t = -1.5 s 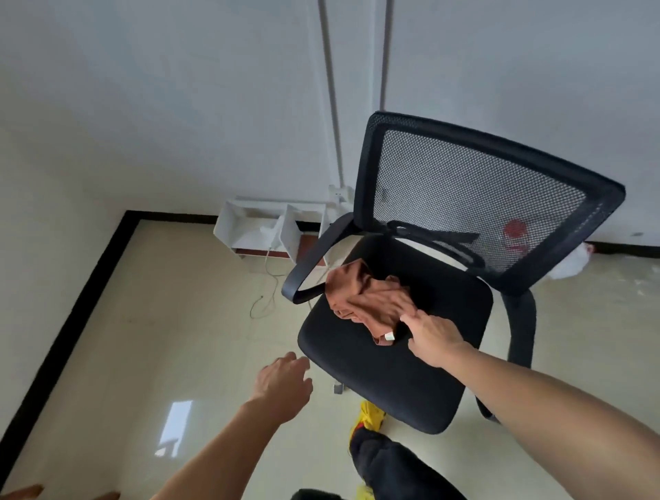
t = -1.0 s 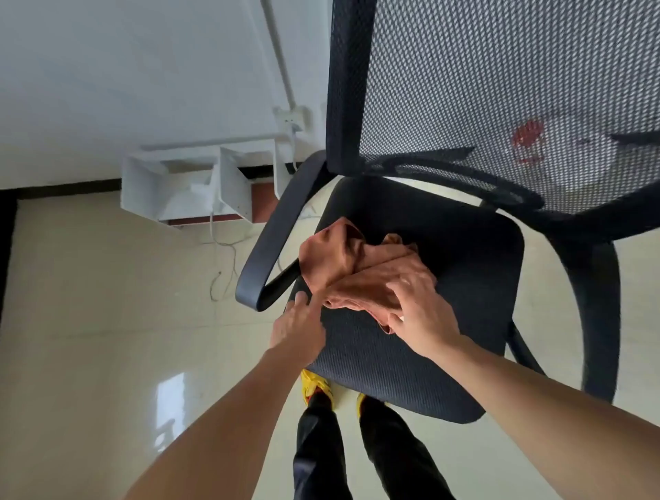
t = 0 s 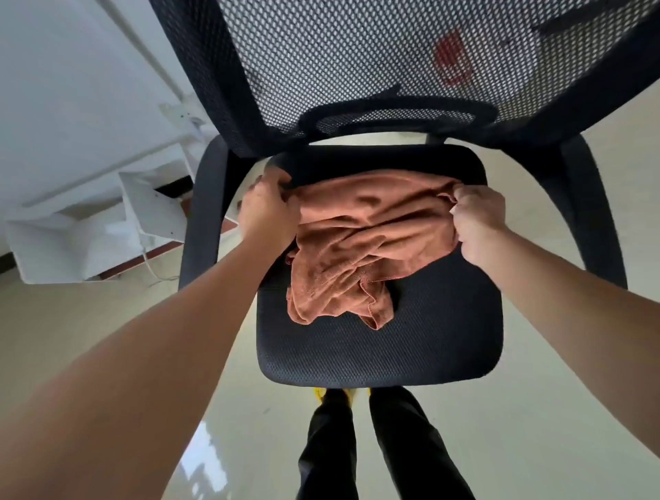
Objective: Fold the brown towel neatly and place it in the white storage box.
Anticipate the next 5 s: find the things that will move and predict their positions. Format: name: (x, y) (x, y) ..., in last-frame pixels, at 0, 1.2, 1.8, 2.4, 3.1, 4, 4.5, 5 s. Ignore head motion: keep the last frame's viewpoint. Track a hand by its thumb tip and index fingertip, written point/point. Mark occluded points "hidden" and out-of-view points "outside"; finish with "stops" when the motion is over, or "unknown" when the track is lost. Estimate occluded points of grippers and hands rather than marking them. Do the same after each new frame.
brown towel: (361, 239) (377, 294) (367, 255) (367, 259) (371, 228) (383, 221) (373, 215) (379, 210)
left hand: (290, 197)/(286, 178) (321, 264)/(291, 260) (295, 179)/(286, 186) (328, 309)/(313, 316) (295, 214)/(285, 222) (308, 244)/(305, 261) (313, 218)/(289, 223) (351, 217)/(324, 204)
right hand: (457, 186)/(449, 189) (442, 249)/(458, 249) (464, 171)/(467, 179) (417, 309)/(424, 328) (461, 207)/(458, 211) (466, 228)/(462, 230) (456, 201)/(447, 205) (453, 214)/(443, 217)

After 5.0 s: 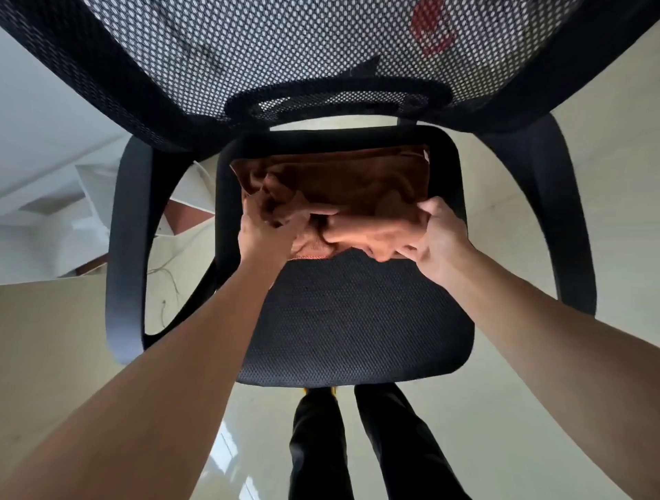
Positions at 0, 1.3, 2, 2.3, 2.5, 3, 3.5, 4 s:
brown towel: (338, 203) (331, 319) outside outside outside (342, 476) (341, 405) (348, 321)
left hand: (302, 213)/(276, 199) (235, 416)/(238, 418) outside outside outside outside (195, 400)/(197, 406) (226, 253)/(222, 239)
right hand: (415, 206)/(406, 209) (422, 384)/(431, 386) outside outside outside outside (501, 383)/(495, 390) (452, 246)/(456, 240)

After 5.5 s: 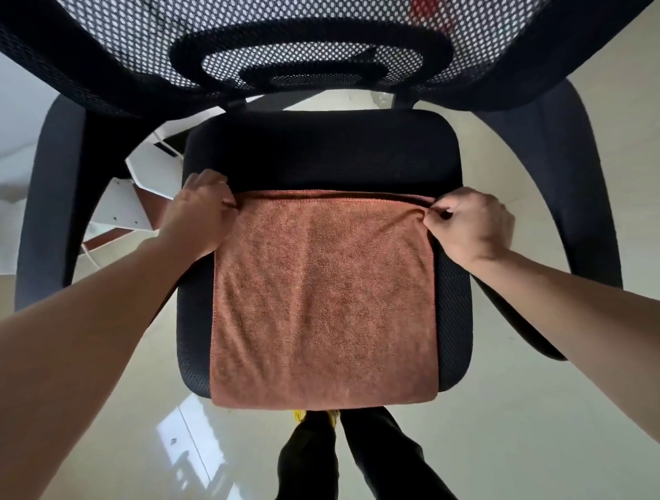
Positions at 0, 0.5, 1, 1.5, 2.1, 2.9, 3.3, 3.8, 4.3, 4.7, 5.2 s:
brown towel: (325, 299) (325, 301) (327, 328) (306, 466) outside (319, 349) (325, 301) (329, 262) (322, 258) stops
left hand: (230, 209)/(231, 204) (234, 210)/(235, 206) (188, 279)/(185, 278) outside outside (140, 301)/(148, 289) (189, 207)/(196, 199) (208, 148)/(204, 141) (264, 292)/(260, 289) (228, 371)/(209, 373) (235, 378)/(227, 384)
right hand: (425, 208)/(430, 203) (417, 204)/(423, 196) (451, 253)/(456, 247) outside outside (505, 306)/(506, 288) (449, 200)/(445, 206) (432, 139)/(433, 142) (376, 300)/(370, 277) (409, 377)/(409, 361) (422, 360)/(427, 378)

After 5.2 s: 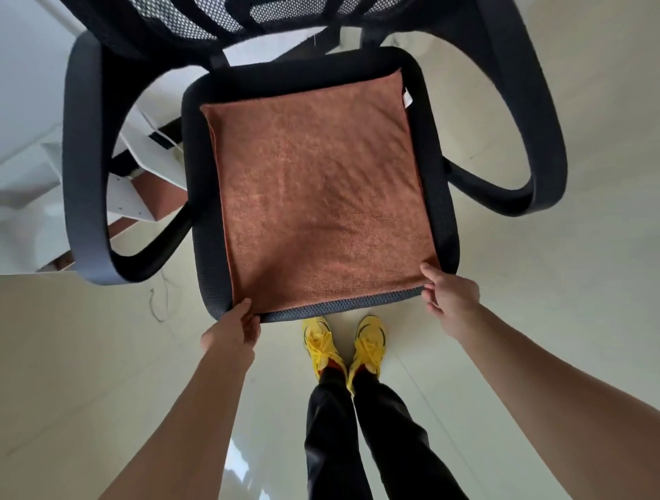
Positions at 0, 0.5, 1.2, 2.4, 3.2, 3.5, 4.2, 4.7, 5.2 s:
brown towel: (320, 198) (322, 185) (324, 169) (326, 167) (294, 174) (304, 170) (303, 183) (298, 174) (340, 196)
left hand: (256, 301)/(249, 308) (207, 255)/(205, 253) (201, 114)/(196, 110) (276, 195)/(255, 135) (203, 200)/(193, 159) (201, 200)/(192, 161) (277, 187)/(246, 121) (271, 196)/(270, 175) (314, 131)/(317, 148)
right hand: (418, 262)/(426, 277) (444, 187)/(447, 185) (397, 75)/(401, 76) (378, 137)/(401, 141) (253, 152)/(261, 120) (234, 191)/(243, 155) (318, 159)/(316, 164) (309, 190)/(330, 181) (367, 200)/(373, 175)

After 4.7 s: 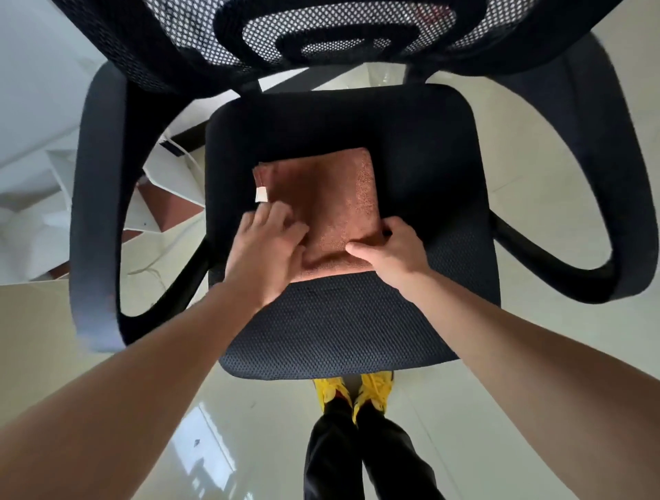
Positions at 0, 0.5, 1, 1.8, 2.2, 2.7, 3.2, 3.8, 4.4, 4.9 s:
brown towel: (325, 211) (375, 245) (351, 260) (349, 260) (352, 274) (490, 402) hidden hidden hidden hidden
left hand: (301, 246)/(300, 222) (358, 183)/(356, 196) (309, 226)/(320, 197) (335, 239)/(336, 201) (324, 250)/(354, 208) (362, 350)/(388, 314) outside unknown
right hand: (343, 243)/(365, 231) (408, 261)/(417, 233) (373, 337)/(354, 299) (370, 360)/(350, 304) (355, 305)/(372, 272) (483, 397)/(490, 357) outside unknown

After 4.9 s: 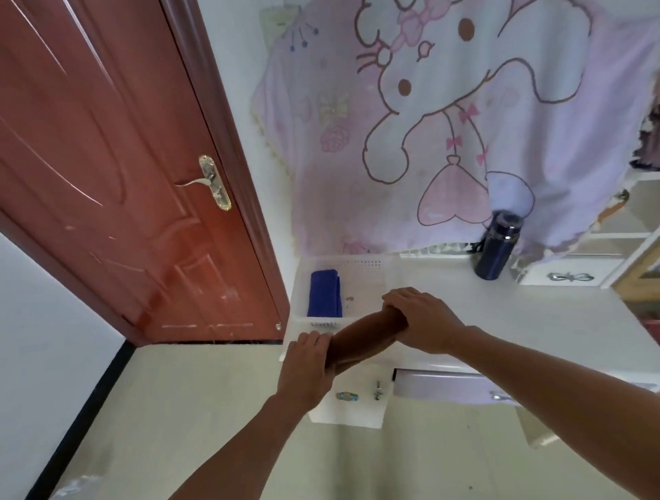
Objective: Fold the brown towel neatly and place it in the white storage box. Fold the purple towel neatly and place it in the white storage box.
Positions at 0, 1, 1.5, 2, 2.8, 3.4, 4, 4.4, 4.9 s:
brown towel: (365, 337) (345, 276) (345, 267) (341, 277) (365, 268) hidden hidden hidden hidden
left hand: (343, 360)/(337, 336) (348, 309)/(339, 298) (353, 302)/(351, 309) (355, 310)/(350, 312) outside unknown
right hand: (393, 333)/(384, 312) (349, 271)/(347, 272) (349, 277)/(333, 270) (345, 278)/(326, 275) (257, 417)/(240, 424) unknown

